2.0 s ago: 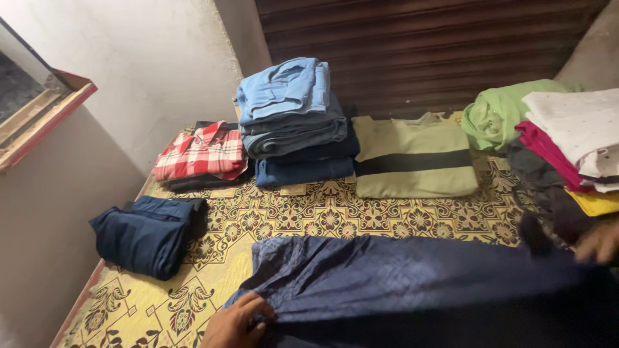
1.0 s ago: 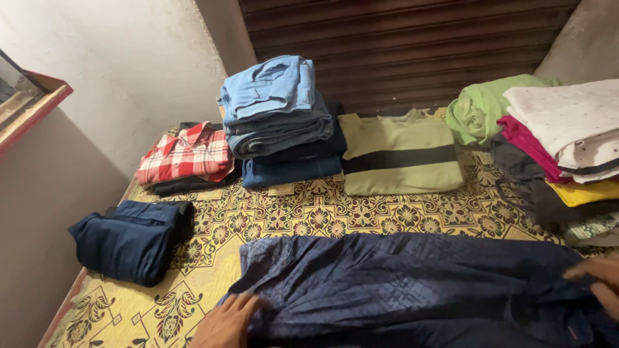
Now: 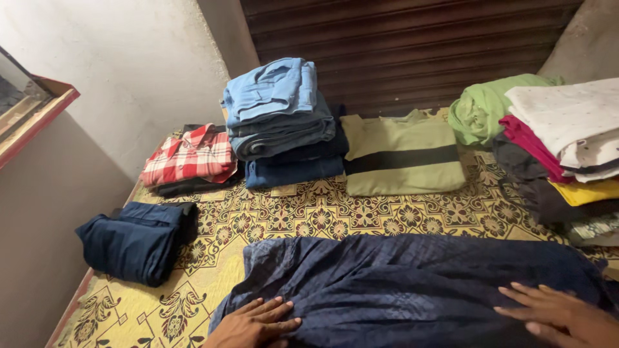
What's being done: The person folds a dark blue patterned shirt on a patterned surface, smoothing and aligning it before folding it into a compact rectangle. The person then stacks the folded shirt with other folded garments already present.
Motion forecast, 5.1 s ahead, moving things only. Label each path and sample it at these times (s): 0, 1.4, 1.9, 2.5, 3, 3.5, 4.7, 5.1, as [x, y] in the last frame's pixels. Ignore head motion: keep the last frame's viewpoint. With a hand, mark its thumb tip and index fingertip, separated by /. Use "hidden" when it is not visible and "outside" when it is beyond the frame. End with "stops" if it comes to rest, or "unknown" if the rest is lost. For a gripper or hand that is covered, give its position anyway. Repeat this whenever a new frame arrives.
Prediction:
dark blue patterned shirt: [411, 298] [405, 304] [398, 242] [394, 251] [395, 248] [404, 242] [395, 223] [401, 205]
left hand: [280, 341]/[294, 321] [240, 300]/[230, 293] [281, 193]/[274, 186] [237, 286]/[216, 277] [222, 263]/[227, 246] [254, 307]/[256, 267] [231, 238]/[230, 233] [218, 227]/[215, 228]
right hand: [532, 329]/[506, 307] [515, 249]/[505, 236] [461, 202]/[458, 197] [520, 256]/[538, 229] [568, 273]/[570, 257] [563, 314]/[542, 261] [574, 236]/[561, 222] [601, 237]/[581, 220]

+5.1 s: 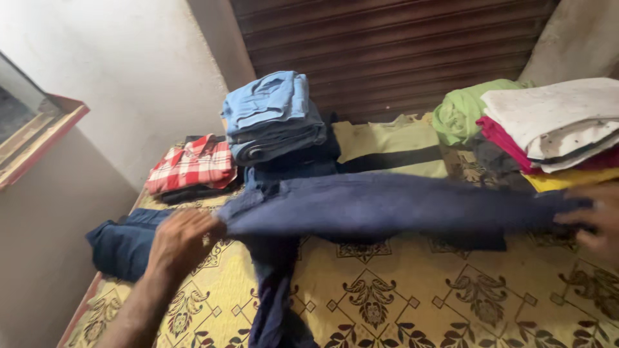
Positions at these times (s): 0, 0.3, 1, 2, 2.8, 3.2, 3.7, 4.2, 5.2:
dark blue patterned shirt: [392, 208] [395, 247] [399, 252] [393, 261] [396, 258] [394, 271] [376, 261] [376, 261] [386, 258]
left hand: [220, 229]/[216, 230] [242, 302]/[240, 291] [240, 282]/[245, 271] [219, 292]/[227, 281] [247, 307]/[249, 295] [240, 325]/[237, 322] [349, 275]/[337, 238] [320, 278]/[298, 242] [280, 209]/[277, 208]
right hand: [581, 234]/[562, 219] [547, 297]/[538, 272] [361, 344]/[353, 341] [430, 316]/[418, 294] [574, 316]/[533, 283] [547, 313]/[519, 297] [342, 278]/[332, 241] [378, 269]/[377, 229] [408, 218]/[411, 210]

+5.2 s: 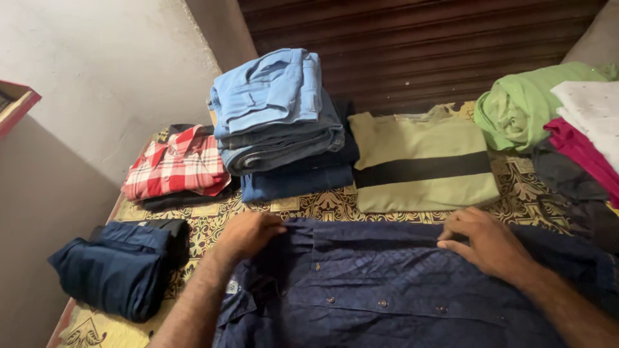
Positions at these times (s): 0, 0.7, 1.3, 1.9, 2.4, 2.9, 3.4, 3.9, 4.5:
left hand: [282, 232]/[279, 227] [284, 226]/[267, 230] [273, 236]/[258, 237] [371, 280]/[364, 246] [322, 268]/[302, 233] [339, 294]/[325, 257] outside/[343, 297] [309, 340]/[292, 297] outside/[462, 329]
right hand: [440, 248]/[444, 235] [467, 236]/[474, 236] [522, 254]/[533, 266] [376, 291]/[371, 253] [424, 280]/[426, 237] [448, 283]/[462, 237] [447, 339]/[453, 286] [528, 343]/[542, 291] outside/[513, 326]

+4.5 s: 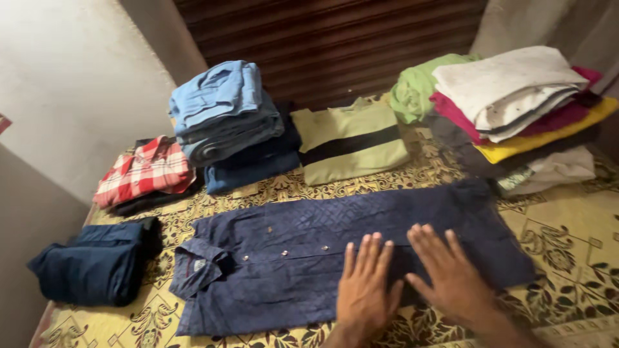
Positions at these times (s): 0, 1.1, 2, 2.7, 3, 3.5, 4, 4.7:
left hand: [397, 281]/[382, 240] [352, 277]/[333, 245] [237, 271]/[237, 247] [203, 283]/[195, 258] [188, 286]/[163, 271] [195, 225]/[187, 223] [195, 234]/[194, 219] [191, 226]/[193, 220]
right hand: [412, 275]/[418, 231] [427, 260]/[431, 213] [299, 253]/[298, 214] [206, 271]/[194, 244] [209, 233]/[205, 209] [210, 215]/[207, 203] [204, 221]/[202, 215] [200, 226]/[220, 234]

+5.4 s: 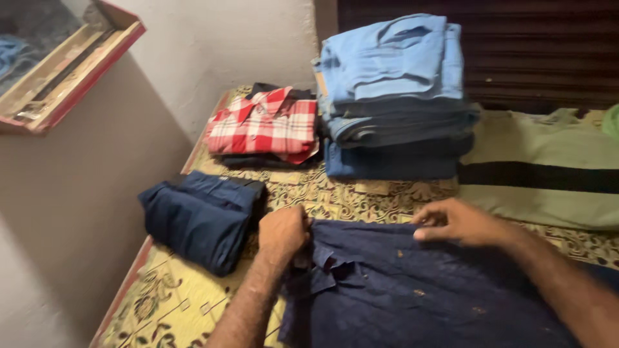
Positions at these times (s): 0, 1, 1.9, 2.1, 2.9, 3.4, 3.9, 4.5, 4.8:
dark blue patterned shirt: [459, 302] [457, 305] [450, 314] [460, 315] [476, 313] [472, 250] [461, 304] [469, 315] [468, 311]
left hand: [310, 222]/[301, 221] [371, 216]/[367, 197] [469, 263]/[437, 248] [395, 268]/[372, 239] [346, 319]/[331, 290] [350, 260]/[364, 247] [290, 343]/[314, 324] outside/[296, 324] [298, 338]/[289, 328]
right hand: [416, 238]/[411, 225] [519, 273]/[515, 245] [605, 293]/[606, 295] [614, 306]/[600, 284] outside outside outside outside outside

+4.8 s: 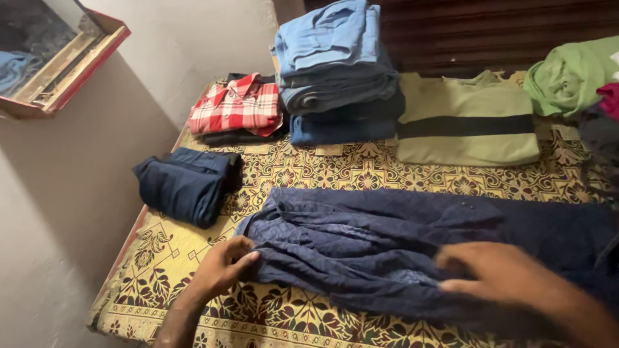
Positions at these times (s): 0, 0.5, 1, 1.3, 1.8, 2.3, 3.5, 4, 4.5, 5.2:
dark blue patterned shirt: [421, 253] [404, 257] [405, 255] [411, 253] [415, 253] [422, 250] [428, 259] [427, 266] [440, 264] [447, 262]
left hand: [259, 258]/[253, 254] [268, 262]/[264, 257] [271, 248]/[266, 262] [277, 241]/[266, 258] [289, 238]/[287, 235] [277, 243]/[266, 236] [400, 309]/[400, 296] [406, 311]/[412, 290] [413, 311]/[415, 273] [306, 254]/[302, 230]
right hand: [450, 295]/[443, 268] [380, 289]/[386, 277] [400, 248]/[407, 241] [398, 218]/[405, 205] [405, 296]/[414, 280] [404, 271]/[422, 267] [582, 332]/[573, 322] [591, 326]/[606, 335] [581, 298]/[588, 275] [595, 283]/[577, 229]

